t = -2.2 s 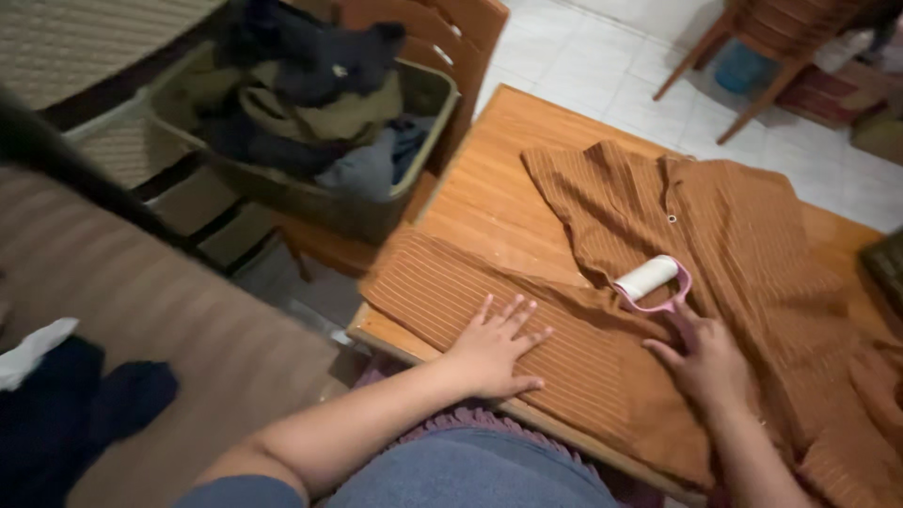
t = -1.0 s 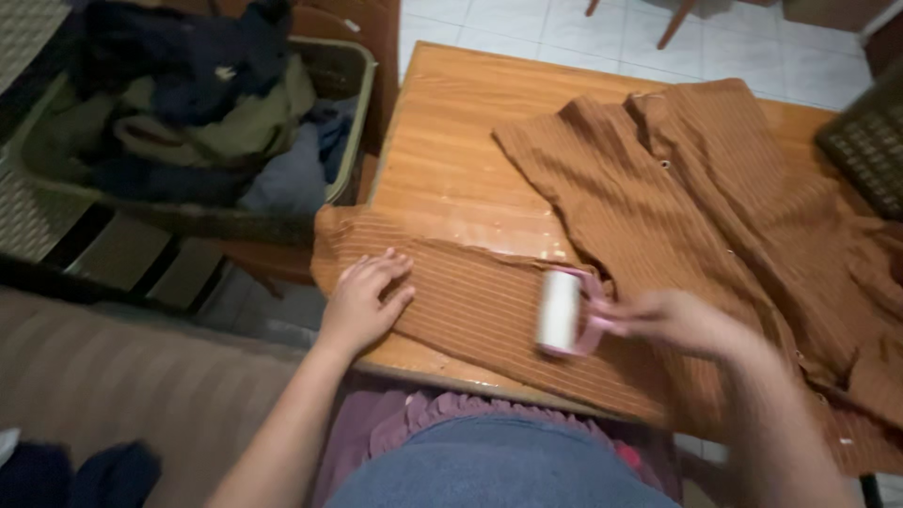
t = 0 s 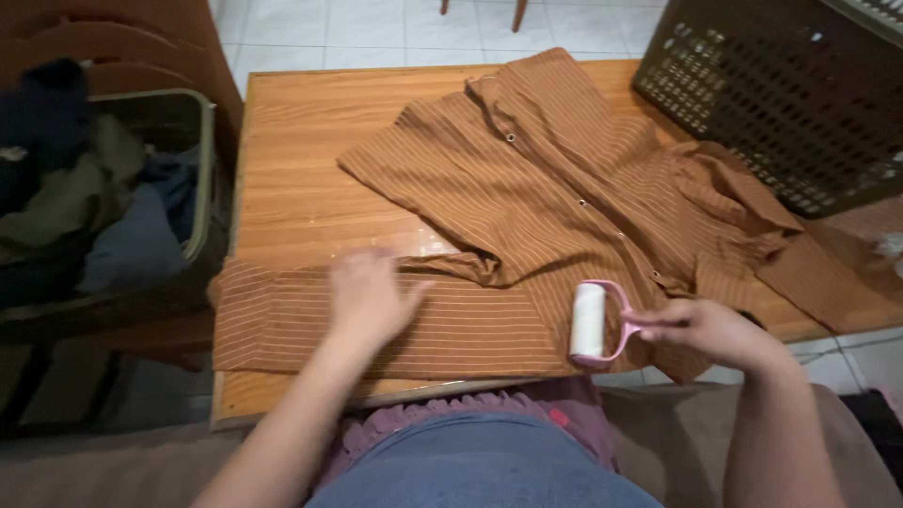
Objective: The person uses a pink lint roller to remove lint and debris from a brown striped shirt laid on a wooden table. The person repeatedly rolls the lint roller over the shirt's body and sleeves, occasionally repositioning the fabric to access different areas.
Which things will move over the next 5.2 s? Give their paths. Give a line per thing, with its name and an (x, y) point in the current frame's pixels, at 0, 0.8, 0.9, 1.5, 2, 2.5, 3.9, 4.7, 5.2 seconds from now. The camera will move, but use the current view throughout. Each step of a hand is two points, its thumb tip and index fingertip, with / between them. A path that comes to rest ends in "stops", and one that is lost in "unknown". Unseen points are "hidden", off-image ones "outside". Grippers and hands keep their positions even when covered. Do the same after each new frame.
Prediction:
pink lint roller: (604, 323) (393, 326) (446, 319) (312, 330) (573, 288) (381, 174) (535, 300) (544, 177) (573, 217)
brown striped shirt: (557, 226) (493, 224) (496, 218) (486, 220) (491, 218) (479, 225) (488, 233) (482, 217) (475, 220)
left hand: (429, 284)/(389, 254) (387, 315)/(383, 270) (385, 312)/(380, 269) (296, 278)/(317, 259) (437, 293)/(414, 246) (446, 325)/(397, 264) (387, 269)/(365, 211) (477, 293)/(454, 240) (471, 290)/(450, 240)
right hand: (639, 333)/(628, 319) (459, 342)/(445, 326) (504, 331)/(491, 320) (391, 334)/(378, 321) (624, 316)/(613, 289) (424, 194)/(416, 175) (581, 328)/(564, 302) (552, 199)/(552, 183) (582, 249)/(579, 230)

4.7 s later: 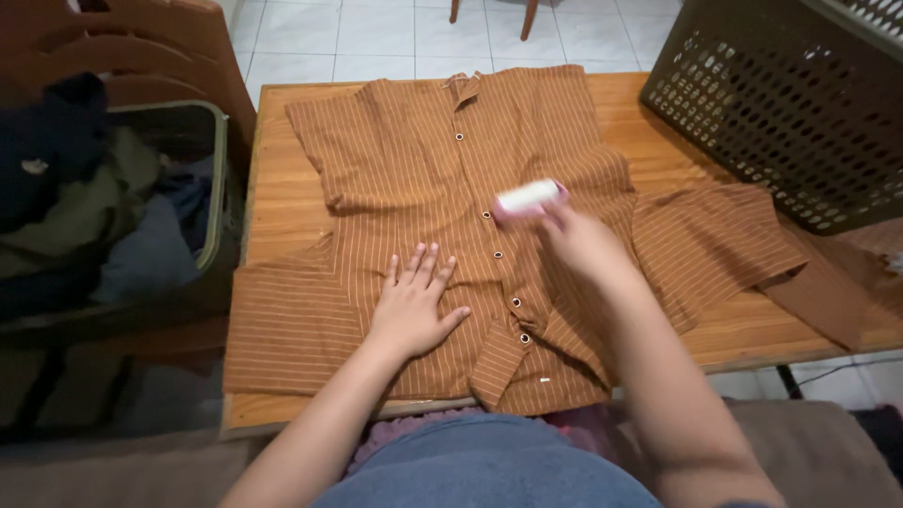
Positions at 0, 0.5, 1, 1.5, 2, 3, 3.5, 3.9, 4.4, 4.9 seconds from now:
pink lint roller: (533, 205) (561, 243) (566, 262) (703, 255) (708, 189) stops
brown striped shirt: (477, 237) (470, 239) (456, 232) (457, 225) (408, 247) (404, 331) (499, 264) (494, 252) (423, 286) (431, 276)
left hand: (469, 311)/(449, 258) (463, 307)/(445, 257) (404, 274)/(398, 227) (551, 412)/(571, 325) (281, 341)/(277, 319) (257, 379)/(277, 373) (347, 91)/(394, 93) (439, 322)/(431, 274) (241, 318)/(238, 303) (453, 329)/(451, 308)
right hand: (545, 222)/(546, 206) (573, 272)/(571, 252) (565, 282)/(561, 264) (712, 292)/(723, 263) (699, 213)/(716, 193) (531, 264)/(517, 243) (676, 261)/(692, 221) (485, 349)/(492, 295) (724, 273)/(732, 244) (780, 289)/(765, 256)

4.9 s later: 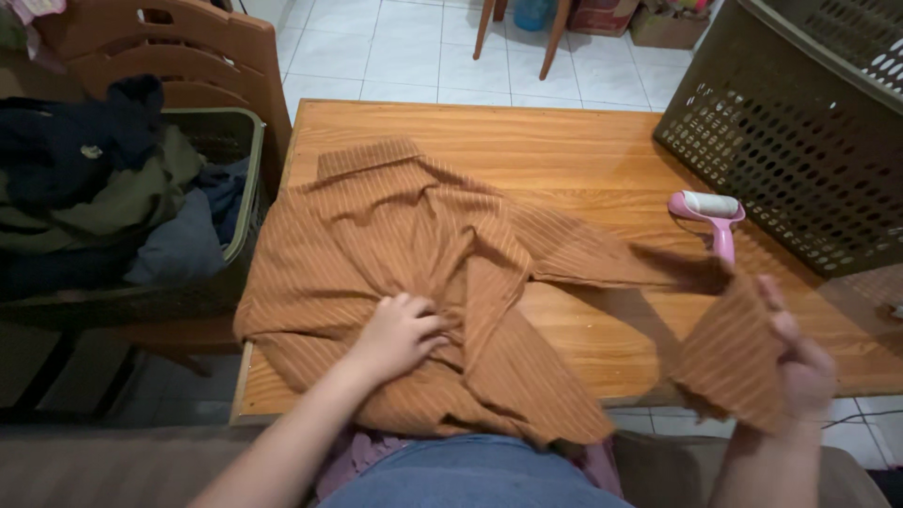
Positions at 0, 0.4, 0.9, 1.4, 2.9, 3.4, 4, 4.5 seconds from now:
pink lint roller: (713, 216) (713, 216) (713, 216) (713, 216) (713, 216) (713, 216) (635, 189) (595, 300)
brown striped shirt: (430, 289) (391, 293) (373, 288) (370, 287) (375, 298) (395, 295) (388, 294) (371, 291)
left hand: (449, 343)/(448, 322) (371, 309)/(350, 307) (443, 315)/(446, 243) (444, 306)/(442, 304) (444, 280)/(458, 277) (466, 295)/(461, 231) (459, 287)/(444, 246) (424, 315)/(416, 244)
right hand: (780, 323)/(766, 290) (777, 333)/(740, 328) (608, 330)/(613, 289) (673, 311)/(683, 298) (676, 379)/(682, 360) (586, 358)/(614, 302) (653, 243)/(661, 235) (646, 335)/(637, 327)

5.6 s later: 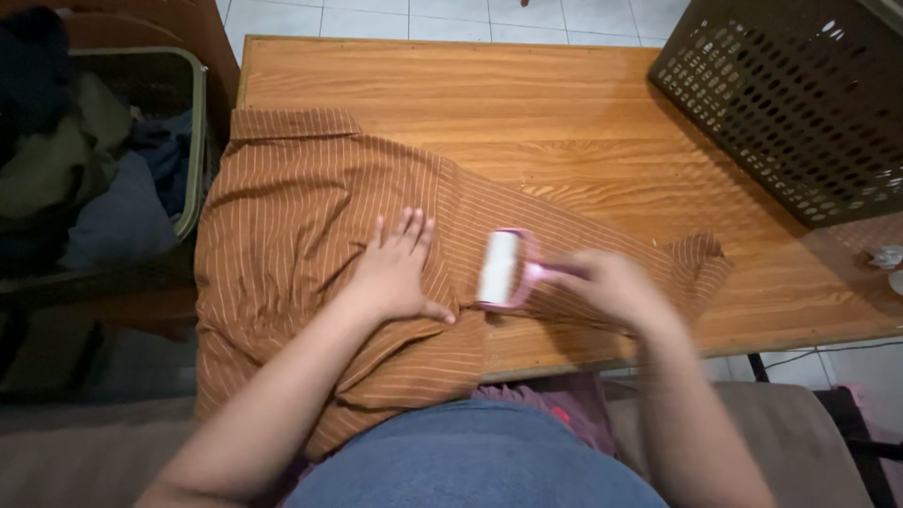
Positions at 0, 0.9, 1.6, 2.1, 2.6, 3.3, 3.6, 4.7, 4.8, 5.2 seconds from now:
pink lint roller: (515, 270) (493, 233) (583, 293) (435, 188) (642, 297) (531, 234) (676, 260) (656, 179) stops
brown striped shirt: (367, 268) (366, 261) (370, 254) (371, 263) (370, 265) (367, 268) (368, 260) (397, 314) (400, 298) (355, 281)
left hand: (455, 317)/(425, 215) (452, 318)/(425, 237) (452, 316)/(423, 235) (453, 306)/(425, 235) (456, 312)/(429, 238) (449, 315)/(410, 222) (496, 213)/(469, 181) (347, 241)/(336, 230) (344, 197)/(334, 188) (477, 293)/(477, 266)
right hand: (551, 280)/(549, 264) (517, 246)/(521, 231) (608, 308)/(608, 291) (457, 198)/(458, 181) (681, 321)/(673, 300) (551, 243)/(547, 230) (714, 279)/(707, 261) (666, 308)/(662, 313) (639, 270)/(637, 267) (610, 234)/(662, 206)

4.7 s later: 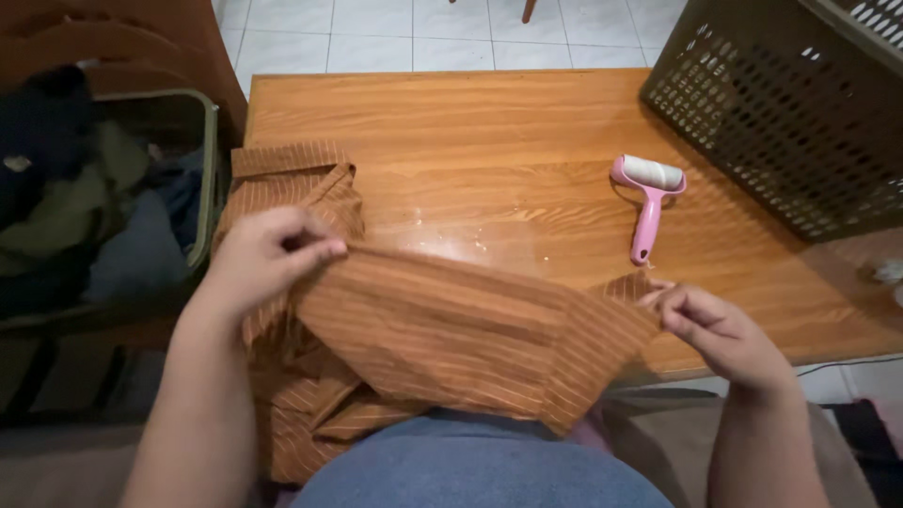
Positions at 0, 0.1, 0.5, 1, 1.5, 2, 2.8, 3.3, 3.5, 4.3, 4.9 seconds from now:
pink lint roller: (649, 192) (649, 192) (649, 192) (592, 182) (585, 326) (563, 320) (584, 262) (523, 224) (603, 286) (664, 247) (635, 223)
brown striped shirt: (388, 325) (394, 309) (353, 292) (353, 293) (350, 291) (350, 282) (348, 281) (356, 284) (352, 287) (376, 281) (414, 276)
left hand: (340, 253)/(330, 243) (338, 210)/(329, 202) (472, 303)/(472, 276) (482, 306)/(476, 254) (480, 313)/(468, 237) (468, 277)/(469, 246) (503, 312)/(473, 234) (504, 318)/(465, 223) (504, 318)/(471, 225) (363, 316)/(361, 287) (477, 334)/(476, 286)
right hand: (659, 318)/(656, 322) (636, 278)/(634, 276) (609, 242)/(661, 213) (614, 220)/(626, 194) (625, 357)/(615, 331) (596, 350)/(590, 328) (615, 287)/(610, 270) (546, 254)/(544, 233) (636, 317)/(635, 299) (652, 276)/(655, 266) (633, 267)/(655, 256)

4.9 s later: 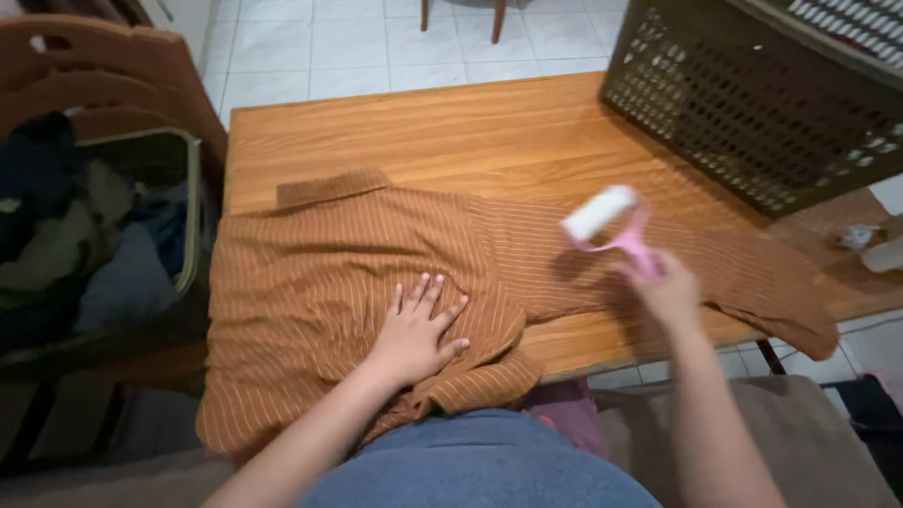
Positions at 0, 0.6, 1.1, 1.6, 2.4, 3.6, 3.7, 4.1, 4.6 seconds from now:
pink lint roller: (612, 226) (464, 292) (504, 287) (335, 284) (438, 222) (407, 289) (371, 297) (529, 276) (324, 258)
brown striped shirt: (402, 289) (378, 298) (375, 297) (379, 300) (382, 295) (479, 294) (470, 296) (446, 278) (446, 286)
left hand: (466, 343)/(463, 296) (350, 310)/(316, 249) (344, 300)/(326, 264) (300, 281)/(283, 245) (308, 310)/(278, 270) (379, 357)/(313, 286) (377, 359)/(302, 286) (360, 355)/(339, 346) (317, 342)/(322, 335)
right hand: (617, 270)/(638, 258) (494, 298)/(490, 284) (534, 290)/(531, 280) (364, 286)/(359, 275) (457, 254)/(477, 228) (430, 286)/(421, 276) (402, 291)/(391, 276) (559, 276)/(551, 270) (346, 263)/(347, 247)

